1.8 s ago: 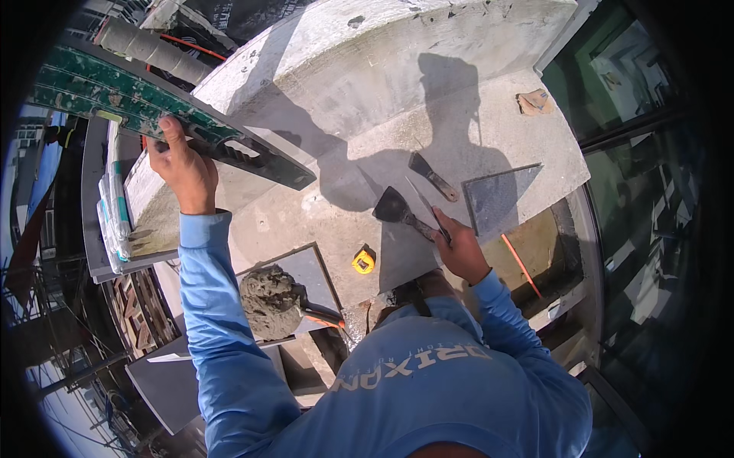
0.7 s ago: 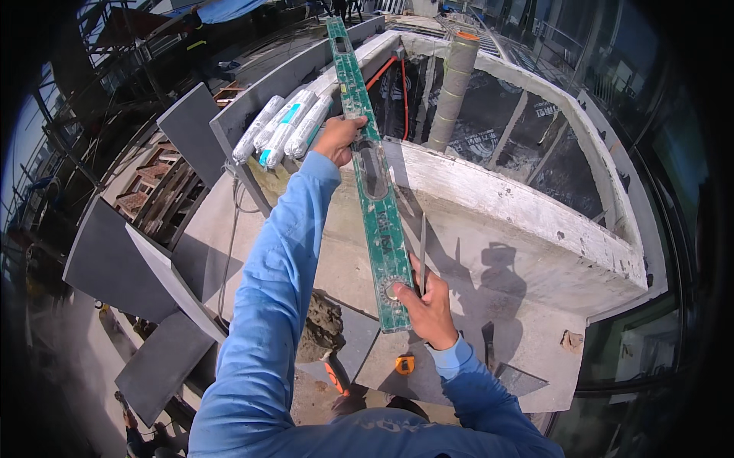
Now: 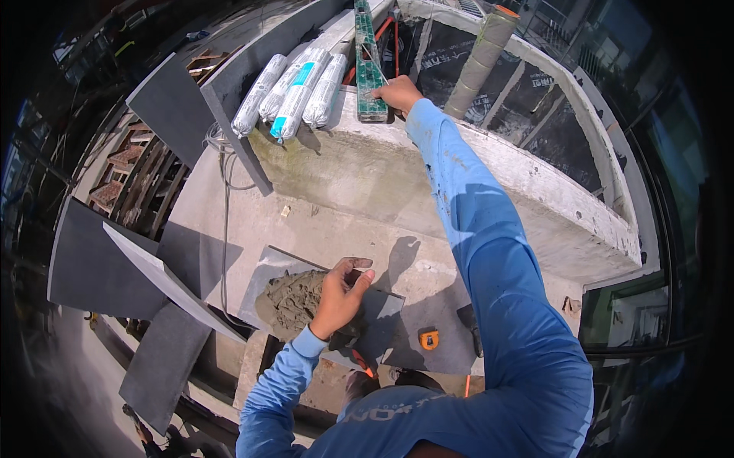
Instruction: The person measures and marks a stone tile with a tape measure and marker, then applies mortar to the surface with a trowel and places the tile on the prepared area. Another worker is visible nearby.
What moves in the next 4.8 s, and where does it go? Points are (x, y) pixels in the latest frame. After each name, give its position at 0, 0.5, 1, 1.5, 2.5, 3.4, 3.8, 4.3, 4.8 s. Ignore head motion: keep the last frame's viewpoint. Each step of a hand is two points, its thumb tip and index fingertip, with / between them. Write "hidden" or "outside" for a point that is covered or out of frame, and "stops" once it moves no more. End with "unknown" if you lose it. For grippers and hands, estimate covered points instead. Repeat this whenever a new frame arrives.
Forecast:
green spirit level: (368, 63) (347, 71) stops
thin metal blade: (377, 69) (429, 263) (414, 271) stops
left hand: (372, 275)/(368, 265) (394, 358)/(393, 355) (449, 339)/(441, 335) (498, 352)/(492, 346) outside (350, 431)/(346, 426) (323, 404)/(339, 401) (426, 403)/(432, 410) (415, 387)/(413, 377)
right hand: (373, 89)/(379, 94) (427, 287)/(434, 282) (444, 287)/(453, 266) (478, 341)/(478, 326) (412, 431)/(399, 422) (419, 342)/(415, 328) (413, 349)/(414, 330) (587, 347)/(567, 325) (582, 290)/(577, 268)

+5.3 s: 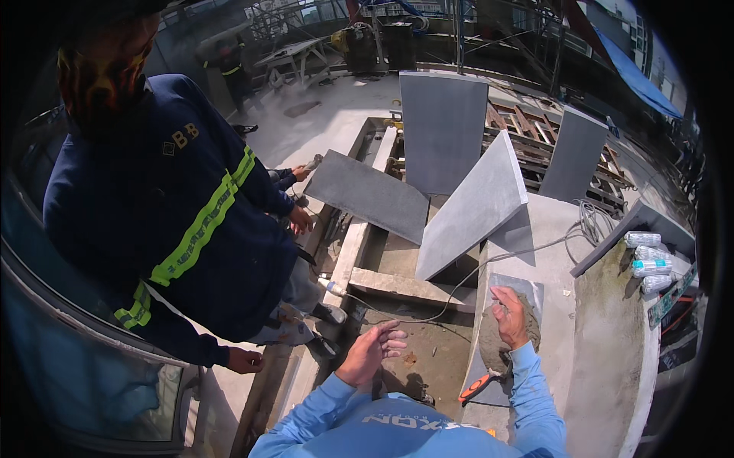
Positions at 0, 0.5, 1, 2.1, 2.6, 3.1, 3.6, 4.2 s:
left hand: (374, 327)/(397, 324) (292, 336)/(265, 259) (261, 284)/(290, 249) (307, 339)/(327, 343) (301, 327)/(312, 329) (294, 334)/(300, 336) (314, 331)/(320, 335) (331, 341)/(330, 343)
right hand: (493, 307)/(494, 286) (355, 316)/(363, 262) (401, 300)/(469, 239) (630, 187)/(636, 185) (643, 184)/(651, 178) (641, 195)/(652, 182) (447, 400)/(461, 393) (438, 409)/(452, 404)

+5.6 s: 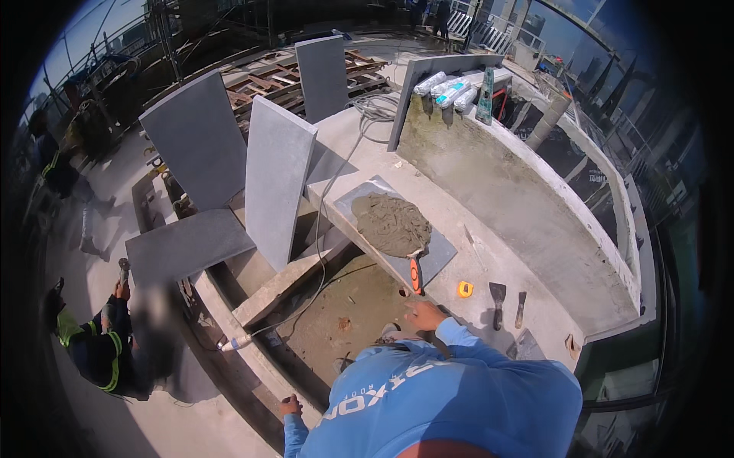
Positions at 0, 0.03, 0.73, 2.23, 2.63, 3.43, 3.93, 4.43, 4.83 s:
left hand: (293, 393)/(295, 396) (292, 390)/(294, 394) (296, 397)/(295, 402) (297, 398)/(296, 402) (295, 390)/(296, 394) (296, 353)/(295, 362) (333, 200)/(326, 206) (347, 189)/(339, 192) (351, 184)/(336, 193)
right hand: (407, 319)/(409, 305) (406, 319)/(408, 305) (394, 310)/(393, 296) (391, 318)/(390, 304) (395, 317)/(394, 304) (439, 291)/(442, 290) (427, 272)/(429, 276) (426, 268)/(429, 282) (430, 265)/(424, 280)

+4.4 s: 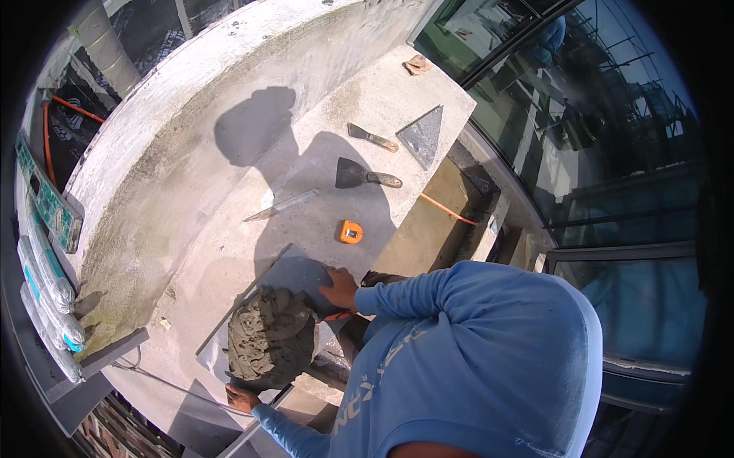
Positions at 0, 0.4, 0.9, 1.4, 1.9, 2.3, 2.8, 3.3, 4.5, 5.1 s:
triangular tile offcut: (423, 135) (423, 135) (422, 130) (416, 130) (464, 239) (450, 247) hidden hidden hidden hidden
gray tile with mortar heap: (273, 330) (271, 332) (272, 333) (272, 333) (272, 333) (272, 333) (272, 333) (271, 331) (361, 213) (436, 126)
orange-handled trowel: (336, 316) (336, 316) (336, 316) (336, 316) (336, 316) (336, 316) (336, 316) (345, 309) (438, 192) (477, 112)
left hand: (226, 385)/(226, 385) (218, 383)/(228, 387) (229, 408)/(234, 409) (304, 419)/(297, 427) (299, 390)/(293, 402) (256, 394)/(258, 406) (237, 422)/(239, 422) (236, 393)/(240, 399) (267, 282)/(265, 278) (398, 152)/(399, 159)
right hand: (317, 288)/(328, 273) (312, 282)/(325, 280) (410, 147)/(430, 154) (403, 129)/(428, 125) (460, 244)/(466, 221) (467, 227)/(477, 223) (390, 249)/(382, 243) (347, 289)/(353, 294) (437, 167)/(432, 184) (475, 98)/(475, 110)

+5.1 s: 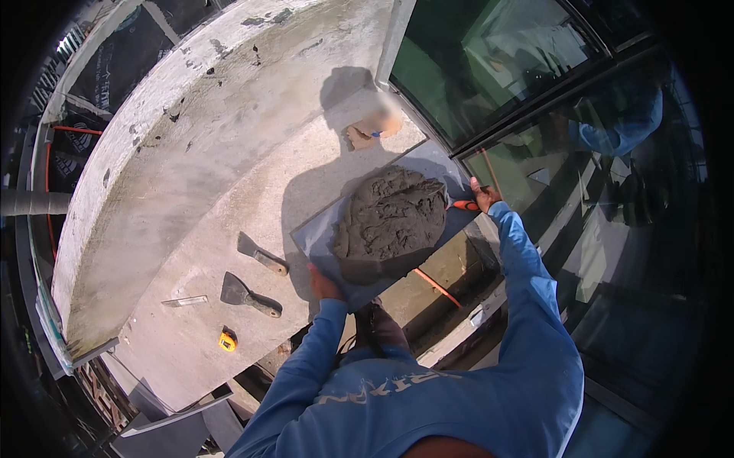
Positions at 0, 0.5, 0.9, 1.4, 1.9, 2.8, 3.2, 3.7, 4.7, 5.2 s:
orange-handled trowel: (463, 205) (462, 189) (462, 193) (462, 193) (462, 193) (462, 193) (462, 193) (462, 193) hidden hidden
wide putty knife: (248, 295) (248, 295) (248, 295) (248, 295) (232, 305) (202, 323) (175, 365) (152, 374) (188, 385) (210, 384)
narrow putty knife: (263, 254) (263, 254) (263, 254) (271, 242) (226, 312) (187, 321) (162, 377) (155, 393) (195, 380) (207, 412)
left hand: (306, 265)/(323, 262) (308, 258)/(315, 276) (270, 317)/(273, 327) (257, 365)/(257, 362) (264, 342)/(262, 338) (213, 349)/(201, 337) (182, 382)/(178, 371) (159, 394)/(155, 381) (188, 388)/(197, 387) (209, 391)/(217, 387)
right hand: (471, 179)/(474, 190) (467, 157)/(474, 166) (416, 192)/(425, 177) (283, 252)/(288, 232) (244, 325)/(252, 307) (203, 323)/(202, 309) (176, 375)/(171, 362) (168, 394)/(167, 381) (194, 367)/(189, 366) (203, 398)/(197, 398)

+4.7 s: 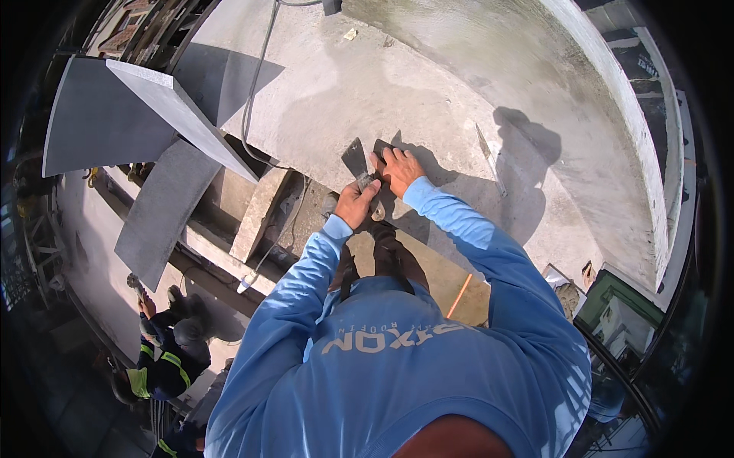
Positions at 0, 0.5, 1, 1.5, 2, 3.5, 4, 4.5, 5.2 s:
wide putty knife: (360, 169) (331, 181) (331, 178) (331, 175) hidden hidden hidden hidden hidden
narrow putty knife: (381, 183) (332, 215) (317, 193) (323, 181) (316, 185) (301, 189) (303, 191) (313, 199) (314, 184)
left hand: (377, 183)/(377, 191) (332, 188)/(334, 194) (339, 188)/(346, 191) (336, 185)/(344, 196) (330, 183)/(336, 189) (319, 182)/(320, 192) (302, 177)/(307, 180) (310, 189)/(309, 188) (331, 199)/(329, 201)
right hand: (389, 172)/(379, 159) (339, 194)/(325, 181) (330, 183)/(321, 165) (338, 178)/(324, 155) (328, 174)/(318, 159) (325, 178)/(322, 169) (311, 188)/(313, 182) (323, 192)/(324, 184) (331, 177)/(327, 160)

